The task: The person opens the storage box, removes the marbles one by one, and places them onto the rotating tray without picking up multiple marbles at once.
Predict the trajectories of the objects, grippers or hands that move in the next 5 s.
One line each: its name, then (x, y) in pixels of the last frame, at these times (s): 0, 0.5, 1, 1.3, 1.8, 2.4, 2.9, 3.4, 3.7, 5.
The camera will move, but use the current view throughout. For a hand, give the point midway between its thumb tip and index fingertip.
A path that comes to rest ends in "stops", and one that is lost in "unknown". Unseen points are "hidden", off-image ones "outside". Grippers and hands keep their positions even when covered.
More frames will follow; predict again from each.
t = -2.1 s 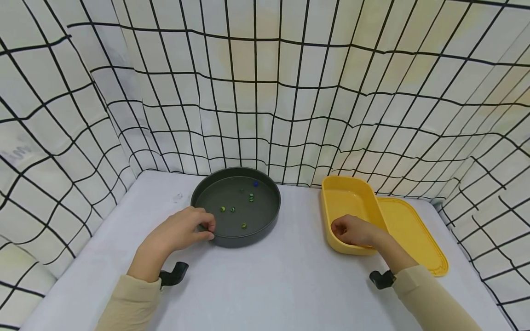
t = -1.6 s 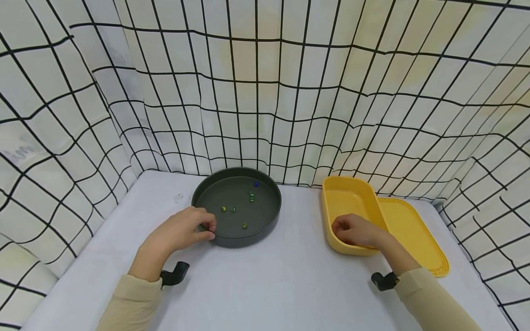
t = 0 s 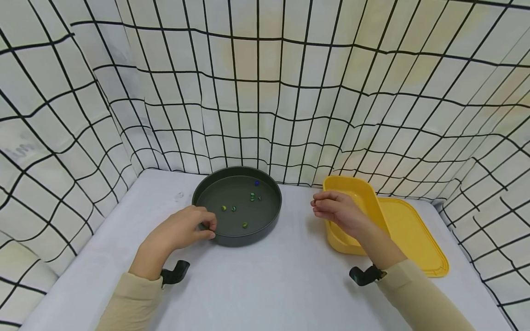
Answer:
clear dark green marble: (313, 204) (289, 205) (265, 209) (255, 211) hidden hidden hidden (253, 211) stops
right hand: (304, 200) (280, 201) (256, 206) (247, 208) (236, 210) (234, 216) (234, 216) (280, 207) (302, 203) (331, 216)

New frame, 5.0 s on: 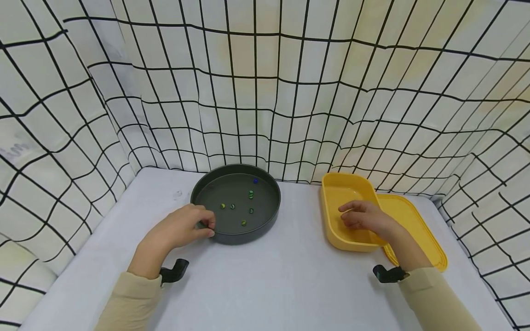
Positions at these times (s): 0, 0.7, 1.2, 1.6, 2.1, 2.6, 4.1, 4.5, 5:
yellow-green glass marble: hidden hidden hidden hidden hidden hidden (310, 206) (290, 207) (267, 212)
right hand: (330, 213) (327, 227) (326, 233) (323, 234) (324, 234) (322, 229) (300, 202) (281, 203) (257, 207)

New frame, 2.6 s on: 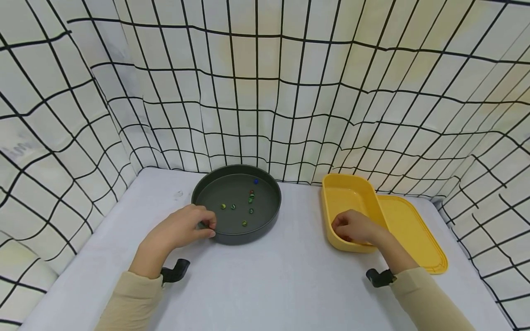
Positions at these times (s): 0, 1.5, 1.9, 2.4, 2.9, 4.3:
yellow-green glass marble: hidden (310, 206) (290, 207) (266, 211) hidden hidden
right hand: (322, 230) (300, 203) (281, 203) (258, 207) (239, 210) (225, 221)

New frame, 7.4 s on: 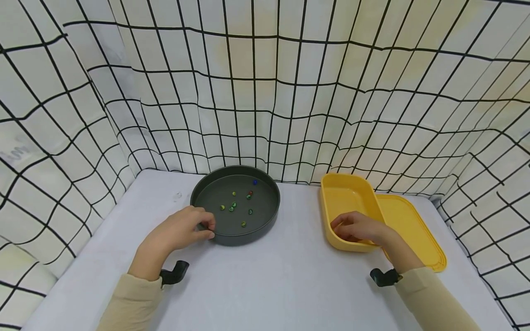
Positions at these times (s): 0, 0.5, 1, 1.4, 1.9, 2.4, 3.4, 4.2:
dark glass marble: hidden hidden hidden hidden (330, 214) (295, 210) (243, 214) hidden
right hand: (323, 229) (323, 235) (323, 235) (324, 231) (318, 209) (285, 205) (234, 209) (228, 218)

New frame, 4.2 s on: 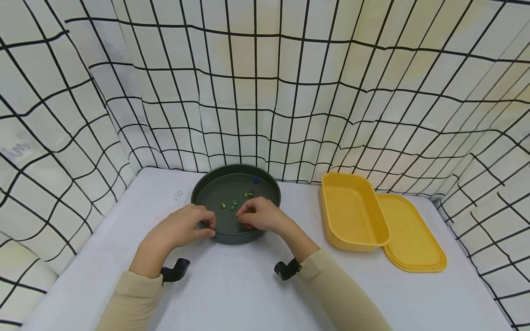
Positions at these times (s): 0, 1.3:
right hand: (229, 217) (244, 212)

